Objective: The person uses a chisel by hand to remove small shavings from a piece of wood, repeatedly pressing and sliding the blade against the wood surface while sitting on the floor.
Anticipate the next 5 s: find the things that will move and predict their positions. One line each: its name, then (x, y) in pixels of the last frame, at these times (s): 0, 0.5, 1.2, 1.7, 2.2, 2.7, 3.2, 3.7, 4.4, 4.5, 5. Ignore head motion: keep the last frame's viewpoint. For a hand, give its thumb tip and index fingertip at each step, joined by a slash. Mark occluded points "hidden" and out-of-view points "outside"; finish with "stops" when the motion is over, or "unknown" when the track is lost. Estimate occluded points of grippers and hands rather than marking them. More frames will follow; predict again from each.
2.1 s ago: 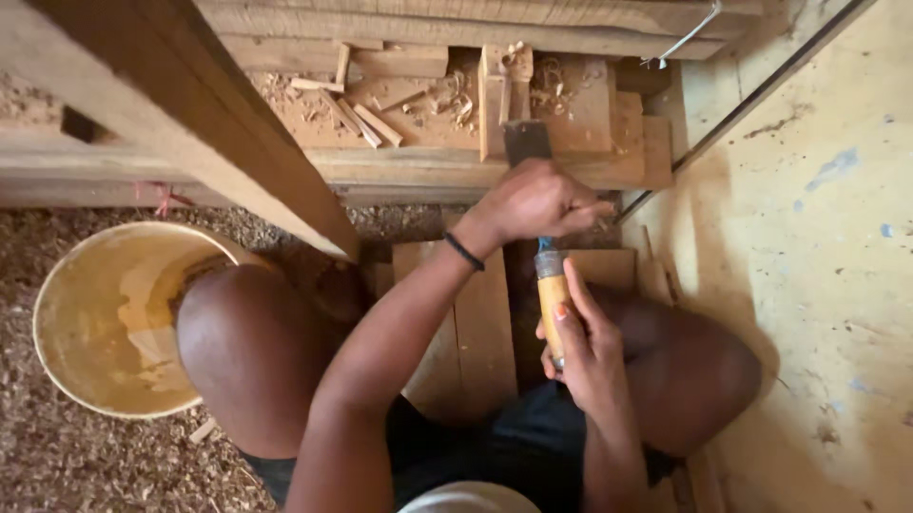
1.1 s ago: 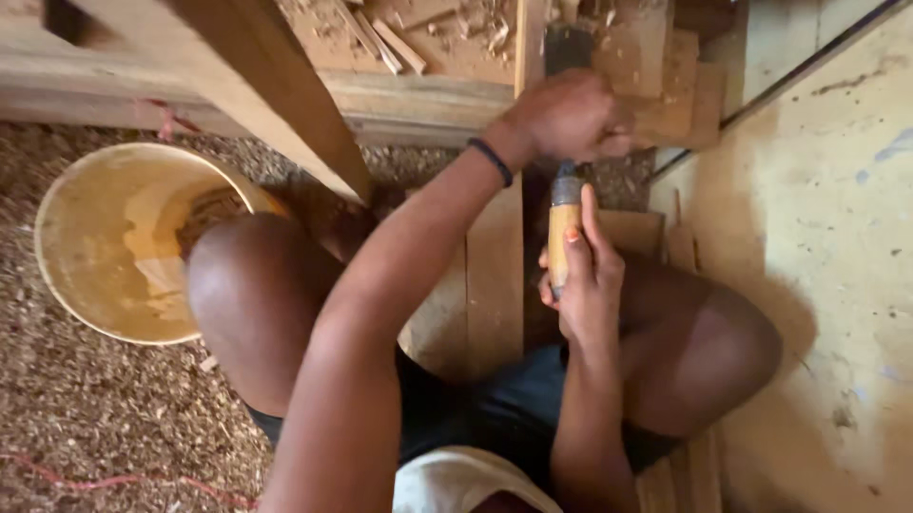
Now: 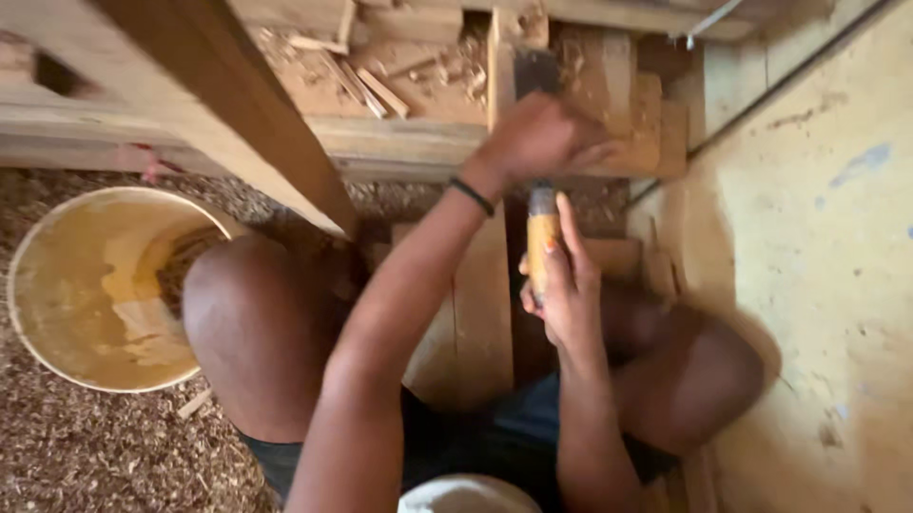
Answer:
wide chisel with wooden handle: (541, 190) (577, 228) (564, 250) (566, 253) (561, 243) (553, 231) (554, 200) (550, 189) (611, 209) (620, 214) (607, 217)
left hand: (611, 150)/(590, 149) (641, 197)/(603, 191) (630, 225)/(594, 220) (637, 227)/(588, 225) (627, 211)/(582, 212) (612, 190)/(578, 194) (608, 163)/(594, 158) (603, 150)/(584, 150) (523, 109)/(506, 63) (526, 112)/(510, 58) (522, 105)/(499, 74)
right hand: (551, 240)/(562, 198) (598, 273)/(602, 230) (585, 296)/(585, 254) (594, 302)/(589, 258) (586, 289)/(584, 246) (568, 283)/(574, 238) (568, 254)/(576, 211) (561, 237)/(570, 193) (624, 263)/(628, 228) (630, 267)/(635, 235) (618, 273)/(626, 240)

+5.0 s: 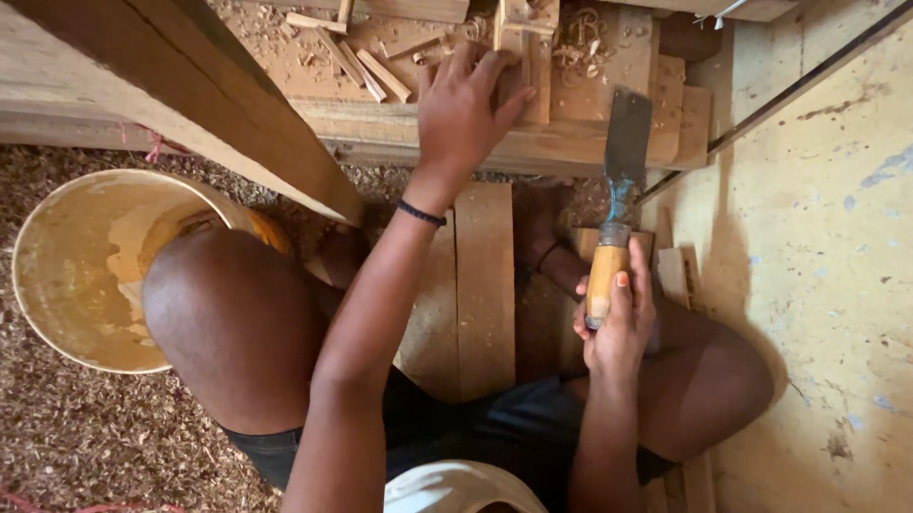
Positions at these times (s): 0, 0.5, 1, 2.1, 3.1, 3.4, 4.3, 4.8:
wide chisel with wooden handle: (616, 212) (617, 226) (573, 248) (568, 247) (553, 234) (545, 232) (574, 201) (609, 242)
left hand: (530, 91)/(506, 57) (546, 89)/(494, 16) (652, 231)/(614, 210) (644, 222)/(590, 216) (637, 201)/(595, 200) (626, 202)/(587, 201) (663, 181)/(625, 171) (697, 203)/(643, 201)
right hand: (624, 272)/(636, 237) (626, 294)/(637, 254) (602, 300)/(599, 256) (597, 296)/(595, 253) (567, 300)/(575, 249) (551, 297)/(564, 247) (590, 255)/(598, 212) (634, 301)/(638, 246)

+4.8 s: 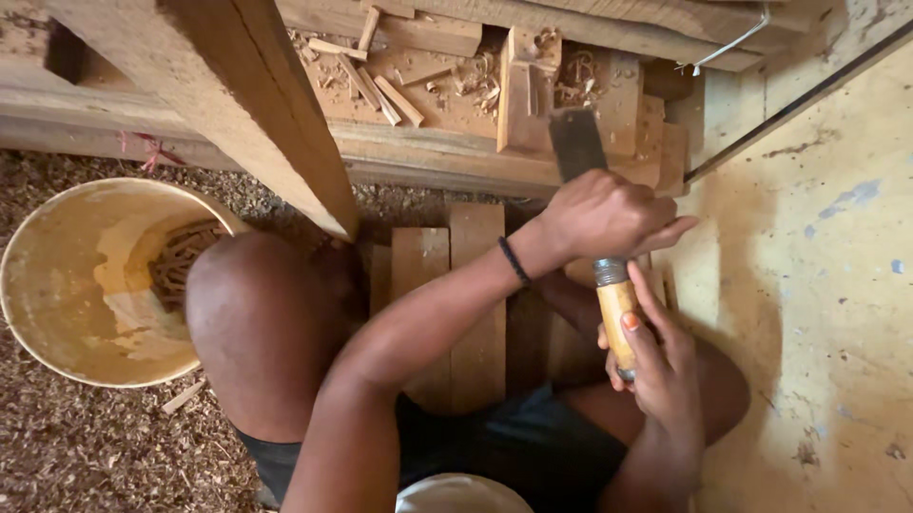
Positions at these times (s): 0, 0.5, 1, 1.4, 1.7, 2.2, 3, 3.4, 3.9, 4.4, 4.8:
wide chisel with wooden handle: (608, 262) (601, 258) (589, 255) (568, 251) (560, 244) (549, 211) (600, 258) (595, 253) (578, 249) (565, 247) (563, 241)
left hand: (688, 229)/(639, 225) (673, 219)/(633, 215) (660, 214)/(624, 211) (637, 202)/(604, 210) (629, 200)/(595, 205) (616, 175)/(608, 165) (676, 216)/(639, 216) (664, 207)/(631, 208) (651, 196)/(619, 200) (635, 197)/(607, 198) (637, 195)/(606, 195)
right hand: (632, 316)/(632, 266) (627, 304)/(622, 260) (613, 303)/(610, 259) (579, 307)/(585, 258) (565, 298)/(576, 251) (552, 259)/(566, 215) (624, 308)/(621, 264) (618, 304)/(615, 261) (595, 307)/(599, 261) (576, 306)/(583, 256) (572, 295)/(578, 249)

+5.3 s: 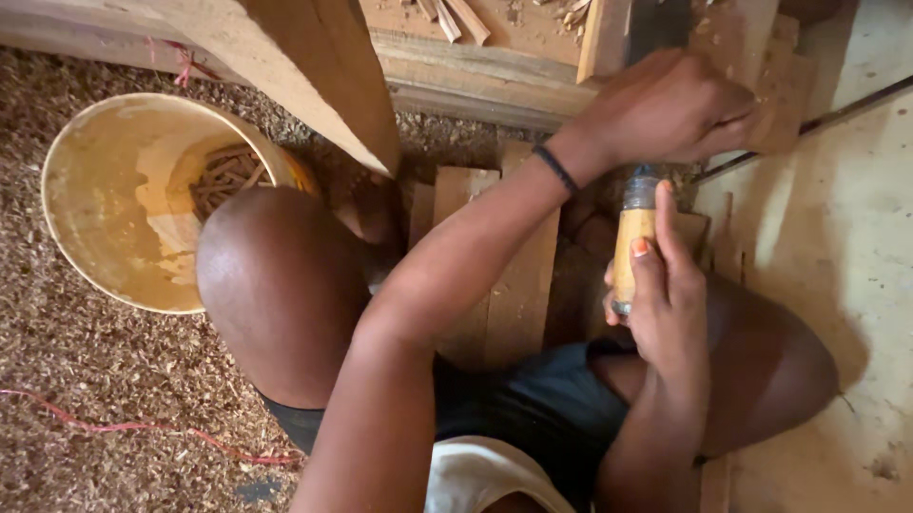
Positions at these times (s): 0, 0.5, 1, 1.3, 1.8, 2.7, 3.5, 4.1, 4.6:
wide chisel with wooden handle: (642, 175) (629, 163) (696, 165) (691, 198) (679, 193) (661, 236) (661, 235) (652, 221) (637, 214)
left hand: (749, 117)/(711, 118) (740, 117)/(709, 104) (637, 69)/(623, 13) (631, 69)/(629, 0) (630, 61)/(614, 1) (762, 226)/(700, 201) (763, 216)/(691, 200) (759, 183)/(703, 181) (733, 163)/(683, 163)
right hand: (640, 240)/(658, 183) (626, 220)/(651, 166) (687, 241)/(713, 196) (667, 265)/(704, 226) (646, 263)/(691, 224) (695, 300)/(686, 249) (697, 295)/(685, 245) (677, 291)/(679, 238) (637, 292)/(660, 233)

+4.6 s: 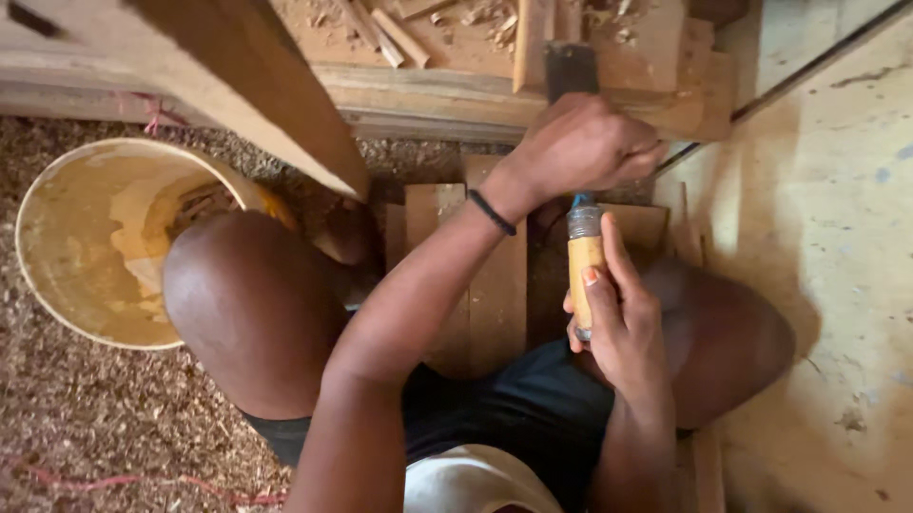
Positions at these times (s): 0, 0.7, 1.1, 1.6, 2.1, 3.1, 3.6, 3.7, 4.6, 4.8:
wide chisel with wooden handle: (582, 204) (573, 156) (624, 186) (636, 210) (628, 203) (606, 197) (591, 189) (590, 189) (571, 154) (579, 168)
left hand: (657, 148)/(615, 153) (651, 107)/(625, 103) (717, 141)/(678, 137) (721, 157)/(692, 151) (712, 145)/(680, 140) (683, 124)/(645, 131) (665, 127)/(635, 132) (662, 127)/(632, 130) (655, 104)/(630, 97) (649, 126)/(629, 106)
right hand: (591, 275)/(606, 219) (576, 212)/(596, 162) (650, 247)/(653, 195) (671, 268)/(663, 219) (664, 257)/(656, 209) (628, 263)/(630, 209) (605, 256)/(612, 201) (605, 255)/(611, 201) (578, 213)/(594, 162) (596, 214)/(604, 170)

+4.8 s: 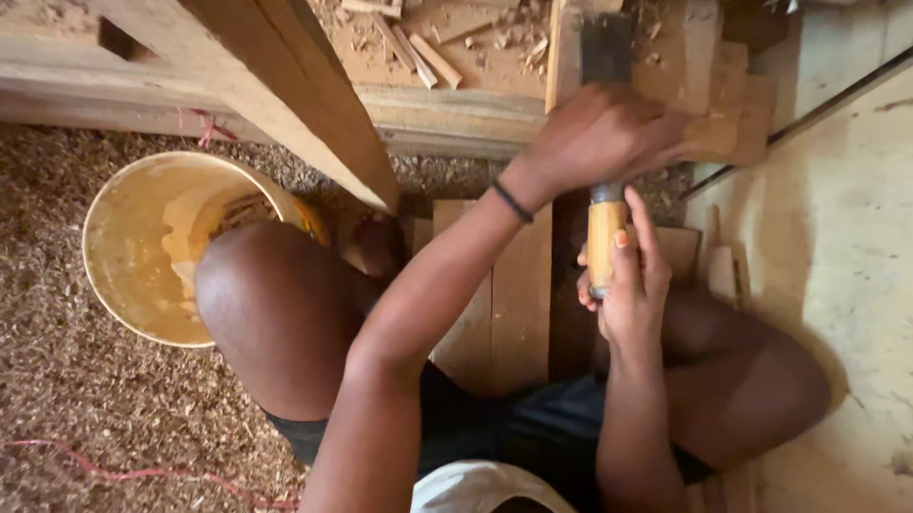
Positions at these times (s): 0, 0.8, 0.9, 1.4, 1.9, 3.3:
wide chisel with wooden handle: (606, 187) (653, 222) (662, 221) (646, 215) (620, 233) (595, 194)
left hand: (678, 146)/(658, 126) (582, 80)/(571, 41) (579, 77)/(566, 43) (656, 126)/(640, 32) (708, 213)/(678, 184) (695, 156)/(649, 145)
right hand: (622, 232)/(632, 189) (652, 294)/(669, 258) (660, 296)/(678, 258) (662, 296)/(673, 253) (644, 293)/(645, 248) (596, 262)/(614, 207)

